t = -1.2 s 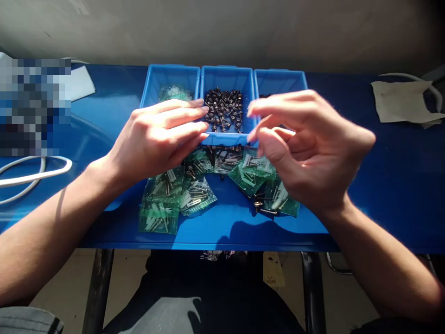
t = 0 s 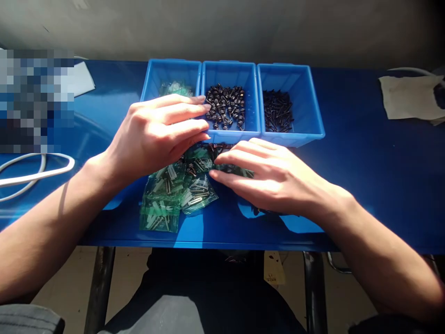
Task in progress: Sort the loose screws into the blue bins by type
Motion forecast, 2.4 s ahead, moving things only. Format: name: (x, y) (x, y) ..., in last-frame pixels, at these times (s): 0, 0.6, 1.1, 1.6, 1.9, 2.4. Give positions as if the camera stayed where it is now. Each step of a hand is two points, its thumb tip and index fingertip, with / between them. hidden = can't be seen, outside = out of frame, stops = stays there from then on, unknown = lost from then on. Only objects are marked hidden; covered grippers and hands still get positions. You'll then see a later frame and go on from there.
right hand: (227, 175)/(219, 175) (221, 188)/(224, 193) (222, 187)/(227, 193) (277, 115)/(262, 108) (228, 164)/(212, 160) (222, 170)/(225, 179)

